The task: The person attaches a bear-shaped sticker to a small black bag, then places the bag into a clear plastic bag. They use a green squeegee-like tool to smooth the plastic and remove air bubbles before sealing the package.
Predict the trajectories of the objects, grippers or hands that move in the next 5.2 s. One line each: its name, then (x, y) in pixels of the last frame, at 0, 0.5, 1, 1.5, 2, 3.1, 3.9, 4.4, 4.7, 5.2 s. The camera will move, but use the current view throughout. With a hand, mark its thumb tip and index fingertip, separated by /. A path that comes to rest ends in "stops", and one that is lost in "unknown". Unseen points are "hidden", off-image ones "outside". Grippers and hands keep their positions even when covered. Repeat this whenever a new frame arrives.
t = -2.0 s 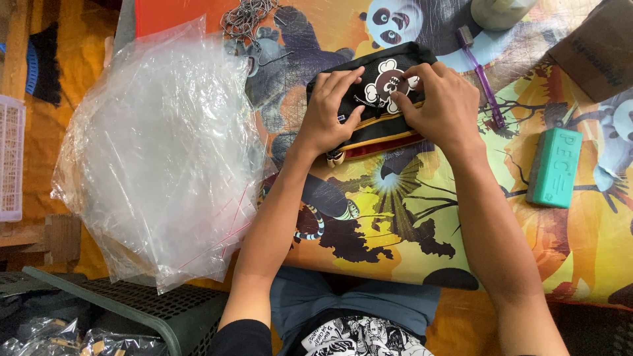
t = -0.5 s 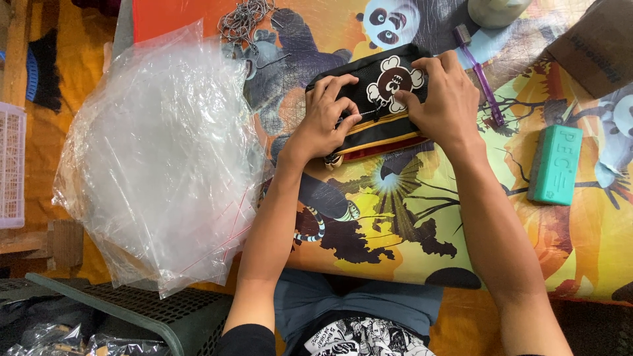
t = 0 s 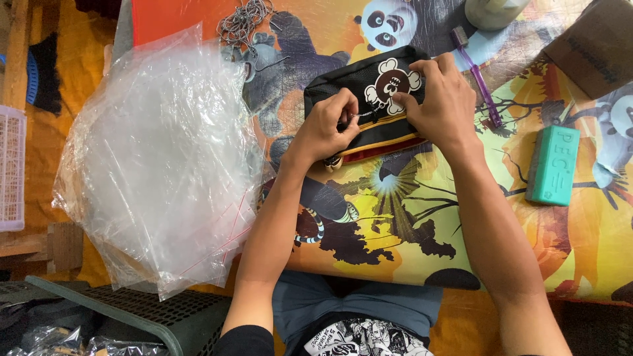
bear-like skull and crossbones tag: (392, 85) (393, 84) (393, 83) (385, 88) (394, 73) (384, 81) (379, 81) (379, 85) stops
left hand: (355, 120)/(352, 116) (354, 118)/(353, 112) (354, 118)/(363, 115) (354, 110)/(360, 114) (361, 113)/(363, 114) (348, 103)/(354, 95) (366, 118)/(363, 113) (359, 110)/(361, 112) (362, 110)/(363, 114) (361, 116)/(361, 118)
right hand: (394, 95)/(415, 69) (395, 95)/(417, 68) (397, 92)/(416, 67) (389, 83)/(398, 81) (405, 65)/(423, 60) (411, 67)/(430, 53) (381, 100)/(385, 93) (380, 110)/(379, 103) stops

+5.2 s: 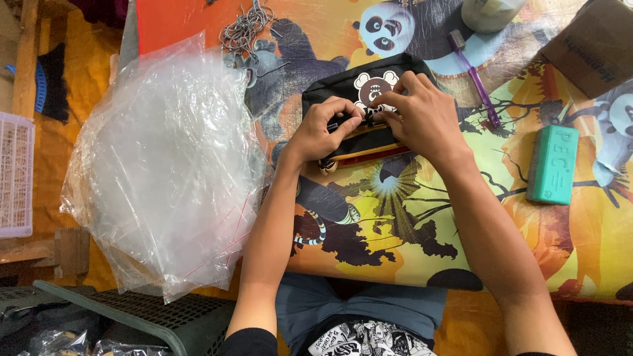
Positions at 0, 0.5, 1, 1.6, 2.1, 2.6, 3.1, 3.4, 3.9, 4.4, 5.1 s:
bear-like skull and crossbones tag: (376, 92) (376, 92) (381, 87) (381, 88) (382, 90) (382, 91) (376, 101) (375, 101) (376, 109) stops
left hand: (360, 119)/(361, 121) (355, 116)/(355, 118) (353, 119)/(347, 110) (350, 116)/(348, 117) (348, 123)/(346, 125) (352, 128)/(348, 116) (351, 119)/(347, 117) (343, 117)/(349, 115) (328, 102)/(338, 92) (342, 118)/(336, 98) (353, 99)/(319, 101)
right hand: (378, 113)/(378, 108) (372, 113)/(374, 108) (390, 100)/(395, 90) (385, 105)/(378, 98) (384, 110)/(383, 103) (393, 99)/(393, 83) (388, 98)/(400, 67) (393, 92)/(396, 64) (407, 89)/(426, 65) (423, 92)/(429, 66) (411, 95)/(412, 68)

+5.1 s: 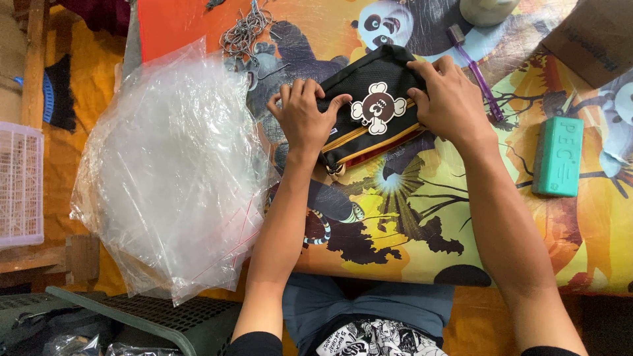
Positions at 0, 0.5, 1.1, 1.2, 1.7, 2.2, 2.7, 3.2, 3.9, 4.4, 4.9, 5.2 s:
black zippered pouch: (372, 108) (369, 106) (363, 108) (363, 108) (363, 108) (364, 107) (374, 84) (375, 70) stops
bear-like skull and crossbones tag: (378, 108) (378, 108) (367, 116) (367, 115) (365, 109) (364, 110) (371, 88) (378, 70) stops
clear plastic bag: hidden hidden hidden hidden hidden hidden hidden hidden (167, 236) (170, 229) (168, 223) (170, 218)
left hand: (353, 97)/(320, 100) (356, 102)/(310, 95) (370, 113)/(351, 113) (370, 119)/(356, 110) (356, 107)/(348, 92) (331, 116)/(335, 117) (352, 193)/(335, 167) (204, 300)/(184, 297) (214, 274)/(193, 273) (174, 272)/(165, 263) (160, 278)/(147, 264) (153, 264)/(137, 257)
right hand: (411, 91)/(412, 64) (403, 91)/(400, 67) (373, 122)/(379, 99) (372, 122)/(373, 99) (368, 116)/(377, 82) (381, 99)/(378, 89) (351, 133)/(353, 116) (275, 208)/(248, 199) (240, 200)/(234, 203) (261, 229)/(256, 228) (237, 267)/(227, 235) (214, 289)/(206, 248)

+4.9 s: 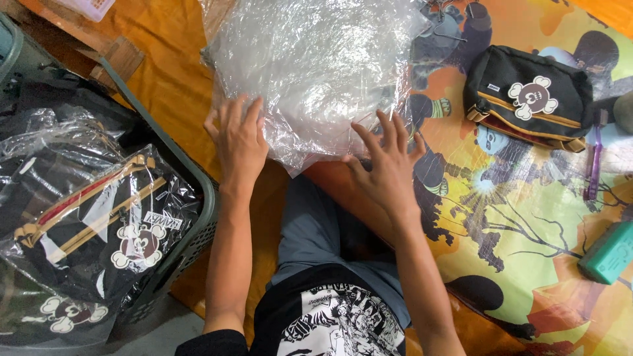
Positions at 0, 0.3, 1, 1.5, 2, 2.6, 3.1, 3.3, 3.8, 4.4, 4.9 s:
clear plastic bag: (316, 79) (315, 78) (334, 112) (521, 178) (473, 202) (491, 207) (489, 216) (503, 223) (517, 226) (518, 228) (522, 227)
green rectangular block tool: (609, 251) (609, 251) (609, 251) (609, 251) (609, 251) (609, 251) outside (563, 270) (502, 241) (529, 263) (532, 247)
left hand: (260, 120)/(262, 99) (257, 106)/(248, 89) (316, 163)/(318, 162) (387, 211)/(385, 209) (457, 211)/(448, 158) (434, 212)/(462, 173) (495, 252)/(515, 219) (508, 256)/(530, 225) (484, 229)/(482, 202) (464, 217)/(476, 195) (484, 201)/(484, 175)
right hand: (342, 156)/(354, 126) (310, 159)/(327, 124) (354, 127)/(338, 102) (604, 270)/(595, 201) (559, 269)/(541, 209) (629, 296)/outside outside (542, 271)/(610, 269) (501, 247)/(530, 233) (519, 264)/(549, 247) (527, 245)/(565, 232)

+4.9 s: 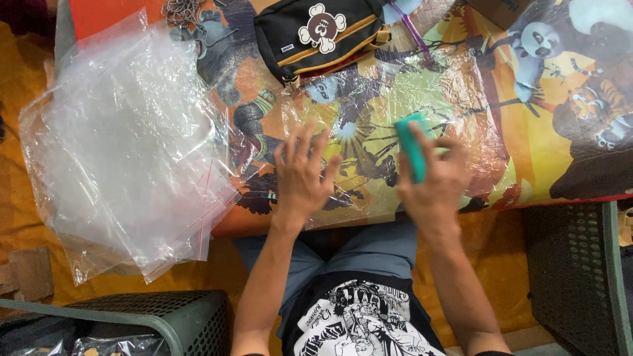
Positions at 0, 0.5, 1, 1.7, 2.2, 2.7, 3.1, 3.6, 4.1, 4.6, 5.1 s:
green rectangular block tool: (415, 145) (389, 150) (388, 150) (390, 150) (392, 150) (370, 146) (445, 112) (380, 111) (362, 91) (462, 63) (371, 86)
left hand: (339, 155)/(329, 130) (286, 86)/(285, 78) (266, 74)/(266, 74) (318, 61)/(299, 33) (352, 130)/(312, 88) (338, 162)/(309, 127) (337, 163)/(304, 128) (348, 180)/(332, 130) (350, 189)/(324, 129) (348, 191)/(316, 127) (350, 187)/(297, 125)
right hand: (405, 152)/(414, 123) (379, 160)/(385, 134) (378, 159)/(384, 132) (381, 160)/(388, 133) (384, 159)/(392, 133) (365, 159)/(365, 133) (434, 126)/(439, 96) (371, 127)/(373, 95) (359, 108)/(350, 76) (445, 70)/(466, 38) (360, 101)/(359, 70)

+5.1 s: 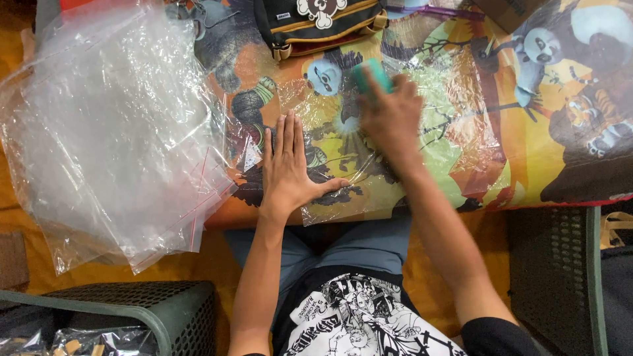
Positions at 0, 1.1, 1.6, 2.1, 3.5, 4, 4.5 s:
clear plastic bag: (388, 134) (385, 139) (393, 134) (392, 137) (393, 138) (415, 40) (404, 128)
green rectangular block tool: (373, 81) (465, 112) (339, 86) (333, 81) (542, 90) stops
left hand: (347, 182)/(297, 117) (350, 184)/(299, 116) (350, 187)/(297, 120) (348, 183)/(293, 117) (284, 90)/(275, 79) (250, 67)/(256, 62) (296, 190)/(301, 189)
right hand: (361, 96)/(361, 64) (449, 124)/(460, 89) (331, 113)/(327, 77) (323, 103)/(316, 73) (438, 73)/(438, 55) (574, 58)/(562, 54) (431, 227)/(452, 177)

